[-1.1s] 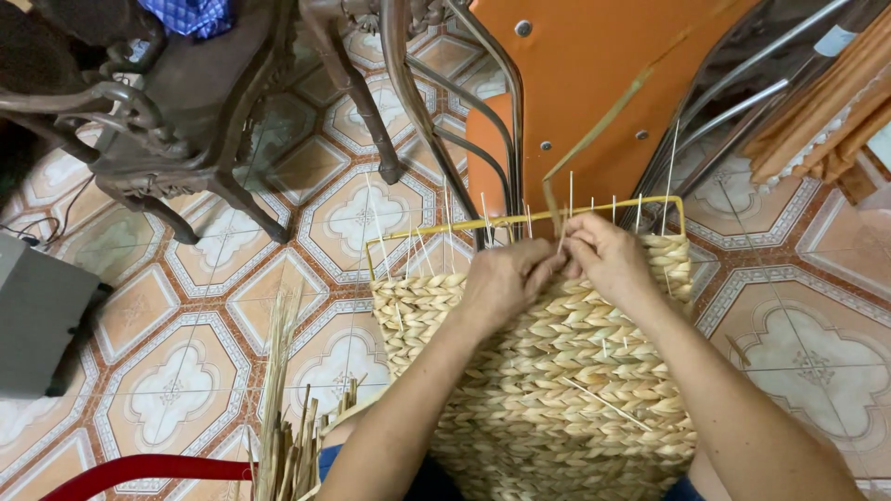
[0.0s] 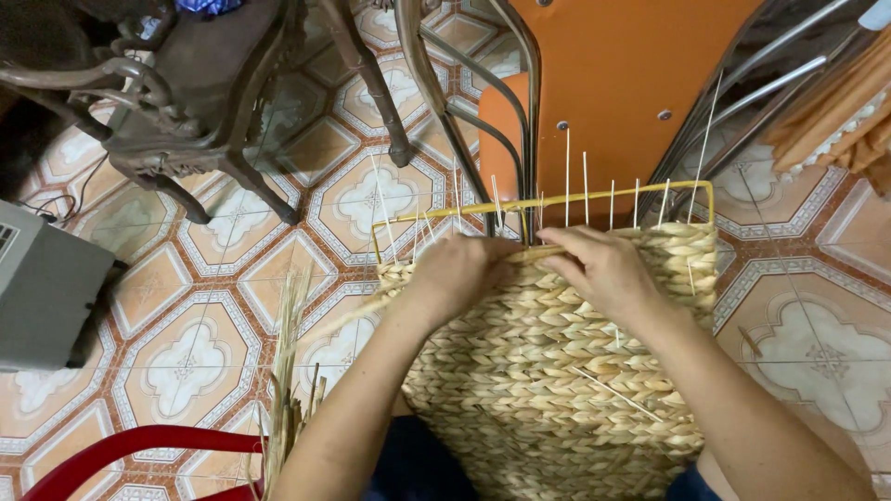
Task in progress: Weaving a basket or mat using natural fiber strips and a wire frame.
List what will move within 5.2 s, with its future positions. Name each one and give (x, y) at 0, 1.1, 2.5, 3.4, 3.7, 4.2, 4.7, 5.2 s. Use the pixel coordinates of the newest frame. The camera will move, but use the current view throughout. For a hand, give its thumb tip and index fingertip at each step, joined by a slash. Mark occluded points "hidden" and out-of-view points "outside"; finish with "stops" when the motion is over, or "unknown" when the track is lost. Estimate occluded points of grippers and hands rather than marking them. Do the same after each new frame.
wide pale fiber strip: (397, 294) (400, 291) (497, 336) (497, 356) stops
thin tan fiber strip: hidden hidden (543, 98) (566, 204) (580, 205) (571, 172) (456, 270) (451, 274)
left hand: (506, 263)/(515, 237) (500, 264)/(488, 249) (514, 228)/(521, 227) (480, 229)/(488, 232) (509, 253)/(510, 249) (400, 263)/(420, 262) (295, 379)/(299, 378) (332, 380)/(317, 395)
right hand: (545, 254)/(541, 240) (546, 242)/(546, 242) (552, 258)/(543, 250) (578, 250)/(566, 234) (557, 255)/(547, 239) (558, 256)/(550, 239) (568, 266)/(555, 244) (567, 267)/(551, 247)

